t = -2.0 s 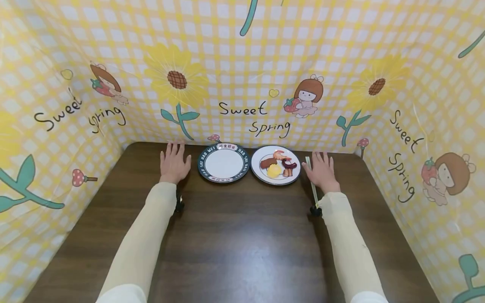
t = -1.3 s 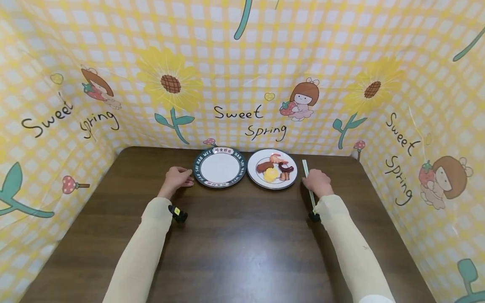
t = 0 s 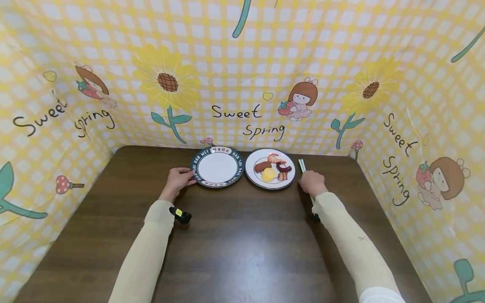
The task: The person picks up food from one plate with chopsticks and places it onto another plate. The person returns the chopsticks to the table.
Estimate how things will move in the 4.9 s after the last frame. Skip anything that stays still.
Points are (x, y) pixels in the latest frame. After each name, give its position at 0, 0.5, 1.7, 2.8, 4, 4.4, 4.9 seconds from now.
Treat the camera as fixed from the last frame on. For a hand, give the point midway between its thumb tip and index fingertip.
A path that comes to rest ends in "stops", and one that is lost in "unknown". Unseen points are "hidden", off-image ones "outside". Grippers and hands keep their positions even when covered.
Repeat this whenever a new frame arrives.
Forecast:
pale green chopsticks: (307, 182) (313, 153) (311, 168) (307, 170) (299, 173) stops
right hand: (295, 181) (305, 162) (286, 160) (287, 168) (285, 174) (281, 173) (280, 171)

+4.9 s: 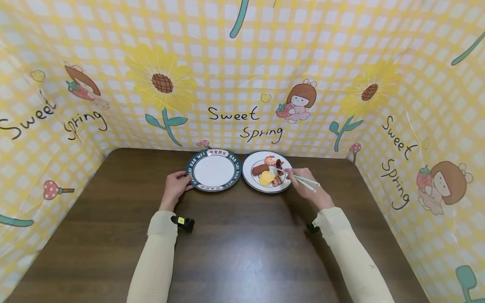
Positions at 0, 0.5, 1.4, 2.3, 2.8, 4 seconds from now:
pale green chopsticks: (299, 178) (298, 181) (290, 184) (282, 187) (279, 185) (265, 182)
dark red octopus tentacle: (279, 165) (275, 163) (270, 164) (262, 162) (259, 160) (246, 158)
right hand: (278, 174) (278, 177) (271, 178) (258, 173) (257, 170) (243, 170)

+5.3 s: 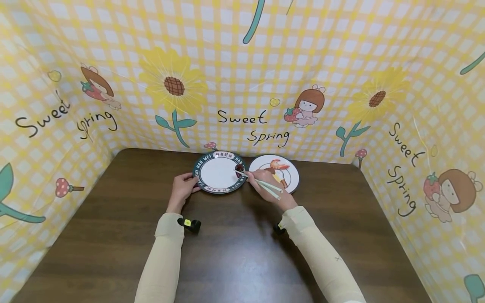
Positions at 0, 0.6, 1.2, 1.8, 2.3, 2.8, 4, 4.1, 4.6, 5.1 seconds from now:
pale green chopsticks: (259, 183) (258, 182) (253, 182) (252, 181) (256, 181) (265, 181) (297, 182) (298, 182) (299, 180) (298, 189)
dark red octopus tentacle: (239, 168) (238, 171) (232, 171) (232, 171) stops
right hand: (240, 179) (239, 180) (236, 182) (234, 179) (236, 180) (245, 178) (272, 178) (274, 178) (275, 177) (277, 185)

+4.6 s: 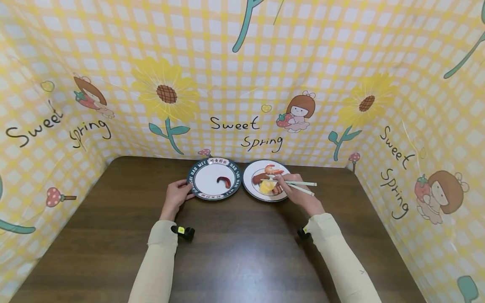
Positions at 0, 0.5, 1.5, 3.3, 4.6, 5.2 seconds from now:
pale green chopsticks: (293, 184) (292, 193) (292, 201) (280, 200) (281, 197) (277, 197)
round yellow food piece: (266, 187) (266, 187) (266, 186) (264, 182) (261, 178) (256, 176)
right hand: (269, 182) (271, 189) (270, 197) (265, 195) (264, 192) (258, 189)

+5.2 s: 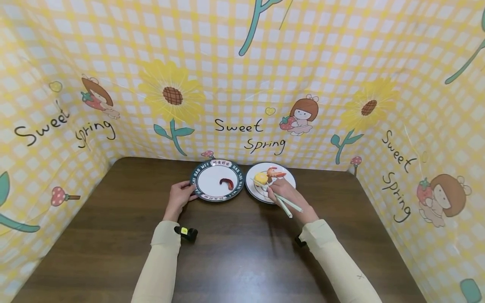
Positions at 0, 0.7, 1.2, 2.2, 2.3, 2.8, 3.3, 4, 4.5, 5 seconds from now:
pale green chopsticks: (280, 199) (272, 195) (267, 194) (256, 195) (254, 194) (252, 195) (249, 194) stops
round yellow food piece: (261, 178) (255, 175) (249, 175) (239, 177) (239, 178) (239, 179) (234, 180) (236, 176) (232, 177) (232, 177)
right hand: (261, 191) (255, 187) (249, 187) (239, 190) (239, 191) (237, 192) (234, 192) (232, 189) (228, 187) (232, 188)

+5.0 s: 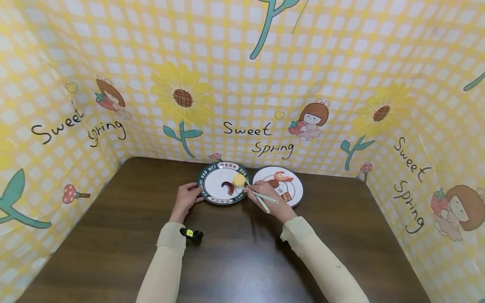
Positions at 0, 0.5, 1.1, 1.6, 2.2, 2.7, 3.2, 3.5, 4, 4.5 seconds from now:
pale green chopsticks: (256, 195) (267, 198) (291, 199) (304, 200) (313, 208) (309, 210) (306, 211) stops
right hand: (239, 191) (248, 192) (271, 194) (281, 192) (293, 203) (286, 202) (286, 204) (285, 201) (284, 199) (282, 199)

